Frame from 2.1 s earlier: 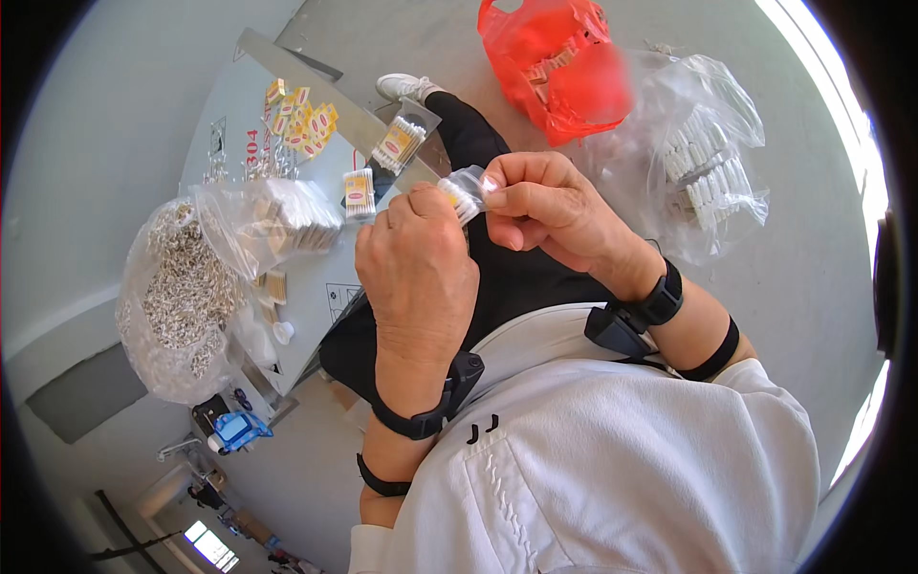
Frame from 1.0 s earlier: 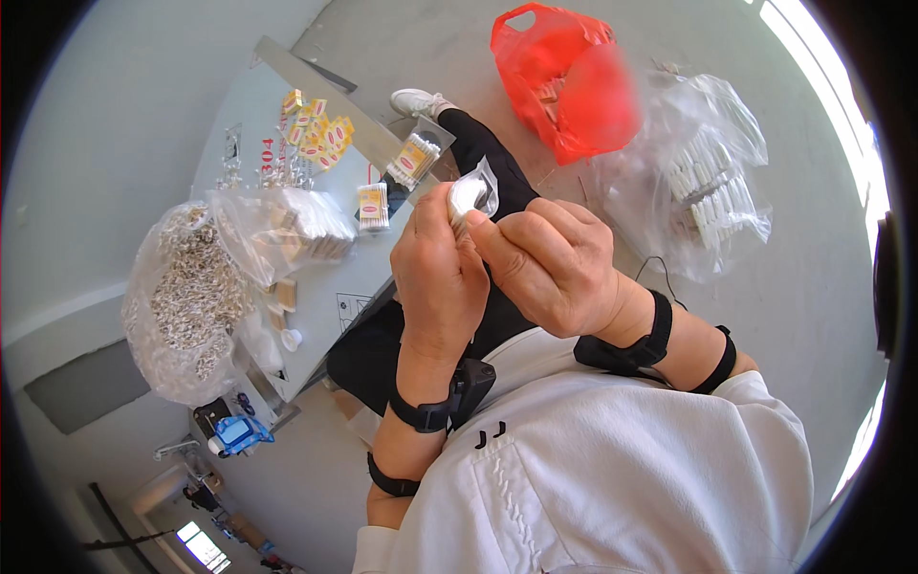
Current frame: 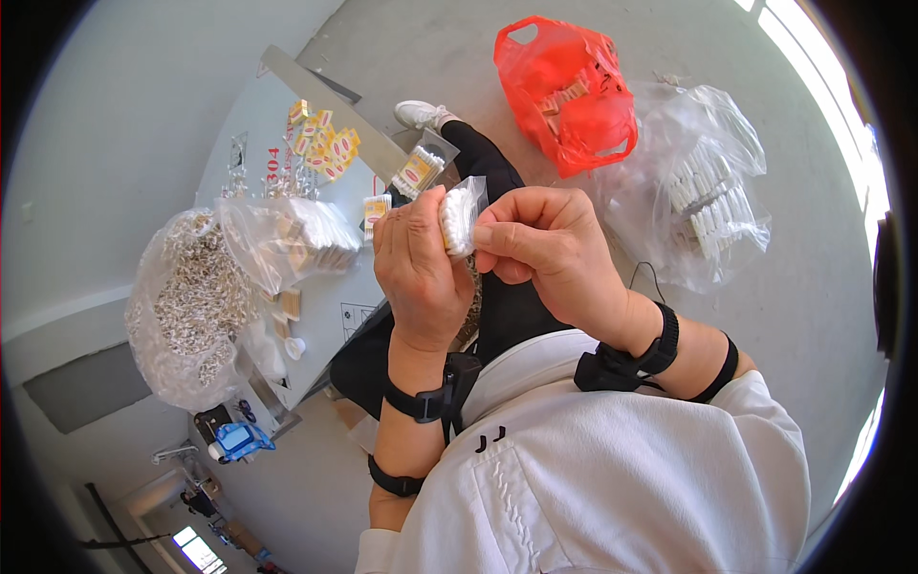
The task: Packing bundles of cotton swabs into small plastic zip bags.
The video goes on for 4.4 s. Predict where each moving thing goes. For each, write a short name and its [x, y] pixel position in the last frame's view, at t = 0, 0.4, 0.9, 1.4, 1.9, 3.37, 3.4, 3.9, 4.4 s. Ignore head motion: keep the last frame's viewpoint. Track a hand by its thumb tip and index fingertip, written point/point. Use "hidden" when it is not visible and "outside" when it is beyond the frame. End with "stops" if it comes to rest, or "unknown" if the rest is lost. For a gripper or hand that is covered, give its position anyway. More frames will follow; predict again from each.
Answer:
small clear zip bag of cotton swabs: [459, 220] [463, 220] [441, 258] [456, 236] [463, 236] [362, 348] [361, 348] [353, 350] [332, 400]
left hand: [456, 227]/[436, 187] [441, 220]/[437, 185] [448, 238]/[426, 209] [461, 242]/[445, 204] [457, 245]/[449, 213] [370, 358]/[358, 349] [367, 359]/[355, 350] [351, 365]/[341, 361] [339, 415]/[328, 412]
right hand: [479, 231]/[481, 240] [483, 233]/[493, 250] [561, 174]/[553, 159] [483, 282]/[484, 276] [499, 241]/[490, 237] [355, 334]/[371, 346] [351, 332]/[368, 345] [368, 319]/[367, 327] [324, 334]/[300, 339]

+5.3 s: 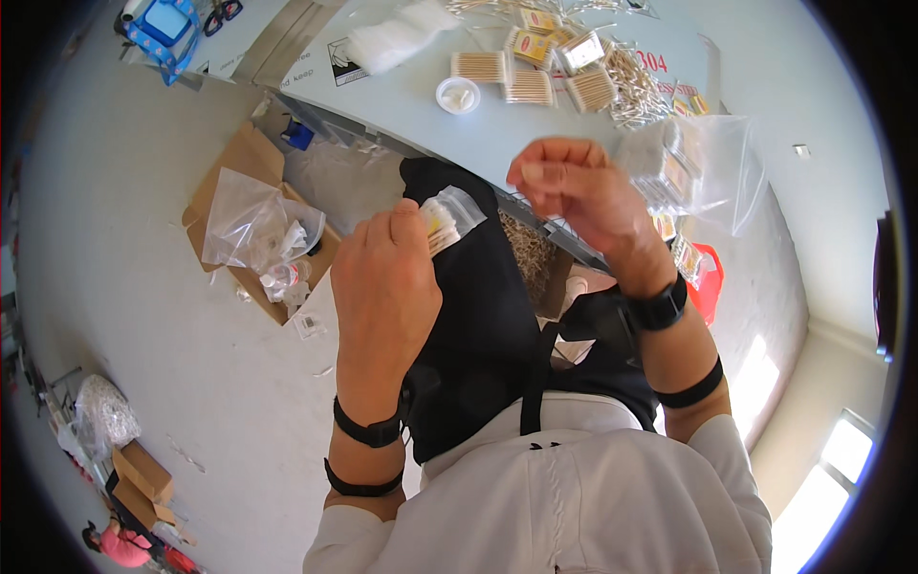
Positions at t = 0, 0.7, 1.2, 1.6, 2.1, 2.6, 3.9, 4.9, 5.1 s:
small clear zip bag of cotton swabs: [443, 221] [520, 267] [533, 272] [537, 273] [555, 283] [562, 284] [577, 285] [629, 341] [644, 347]
left hand: [409, 244]/[412, 214] [473, 279]/[488, 245] [493, 279]/[503, 264] [491, 276]/[504, 266] [511, 283]/[525, 272] [514, 283]/[531, 269] [523, 283]/[554, 251] [584, 332]/[601, 329] [599, 337]/[617, 331]
right hand: [527, 169]/[513, 180] [563, 275]/[554, 280] [592, 255]/[562, 277] [601, 276]/[572, 282] [604, 292]/[588, 301] [608, 299]/[593, 307] [617, 326]/[610, 297] [660, 355]/[651, 361] [671, 363]/[661, 373]

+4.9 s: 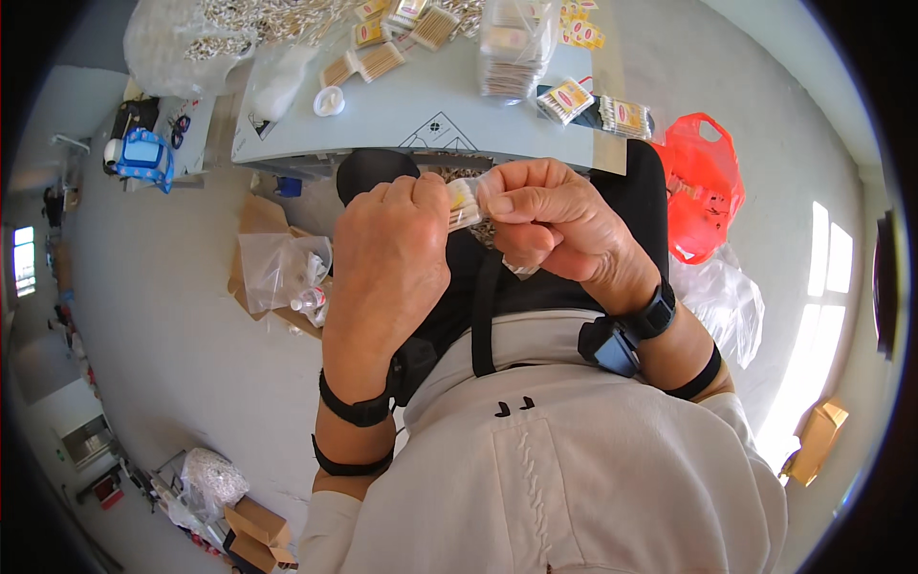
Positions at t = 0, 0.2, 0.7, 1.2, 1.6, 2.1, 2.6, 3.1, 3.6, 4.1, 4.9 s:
small clear zip bag of cotton swabs: [462, 202] [481, 200] [493, 203] [488, 199] [486, 202] [488, 200] [494, 193] [516, 198] [528, 204] [511, 197] [526, 206]
left hand: [422, 216]/[430, 206] [438, 214]/[447, 199] [451, 211]/[460, 190] [443, 209]/[455, 183] [445, 211]/[456, 189] [445, 209]/[454, 184] [448, 200]/[458, 170] [467, 206]/[481, 170] [483, 211]/[497, 176] [467, 202]/[478, 169] [484, 226]/[497, 197]
right hand: [497, 199]/[493, 210] [518, 201]/[512, 217] [525, 197]/[539, 226] [529, 187]/[521, 211] unknown

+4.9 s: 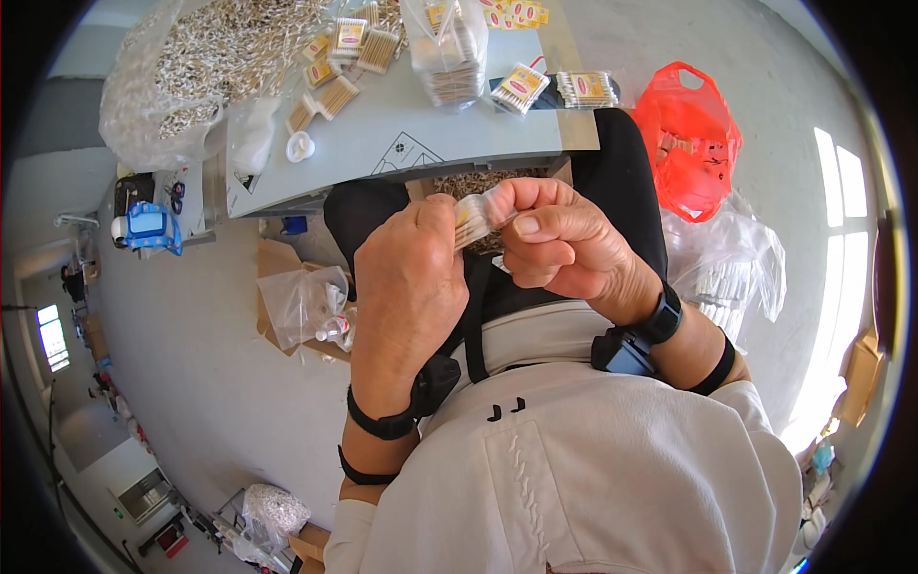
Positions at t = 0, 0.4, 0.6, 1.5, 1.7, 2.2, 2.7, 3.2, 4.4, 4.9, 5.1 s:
small clear zip bag of cotton swabs: [472, 218] [470, 217] [480, 222] [484, 235] [489, 233] [477, 215] [475, 212] stops
left hand: [444, 243]/[447, 214] [443, 237]/[443, 215] [467, 237]/[460, 217] [505, 247]/[504, 235] [510, 247]/[508, 239] [496, 232]/[486, 224] [480, 225]/[462, 212] [476, 228]/[460, 218] [468, 229]/[452, 218] [474, 227]/[458, 216] [477, 228]/[459, 218]
right hand: [520, 221]/[508, 219] [510, 208]/[510, 221] [522, 214]/[524, 226] [494, 211]/[501, 202] [499, 203]/[503, 199] [500, 200]/[509, 188] [504, 204]/[495, 196] [500, 209]/[492, 201] [498, 202]/[496, 209] stops

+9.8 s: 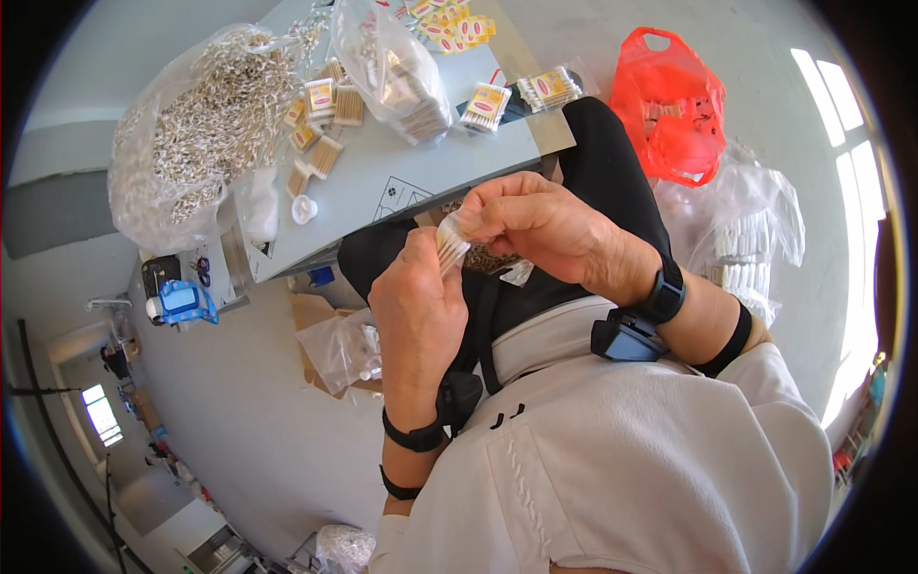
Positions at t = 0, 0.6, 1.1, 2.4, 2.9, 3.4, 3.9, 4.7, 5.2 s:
small clear zip bag of cotton swabs: [450, 244] [453, 249] [460, 246] [460, 235] [454, 227] [451, 213] [449, 216] [450, 228] [410, 234]
left hand: [452, 257]/[440, 241] [451, 260]/[438, 239] [457, 260]/[444, 242] [480, 242]/[483, 232] [475, 233]/[458, 213] [424, 236]/[413, 187] [433, 240]/[418, 191] [444, 251]/[428, 208] [418, 253]/[397, 223]
right hand: [475, 226]/[471, 233] [473, 230]/[467, 239] [469, 203]/[492, 219] [463, 203]/[465, 198] [469, 204]/[478, 193] [477, 169]/[491, 210] [481, 214]/[476, 202] [455, 213]/[472, 221] [405, 228]/[433, 225]

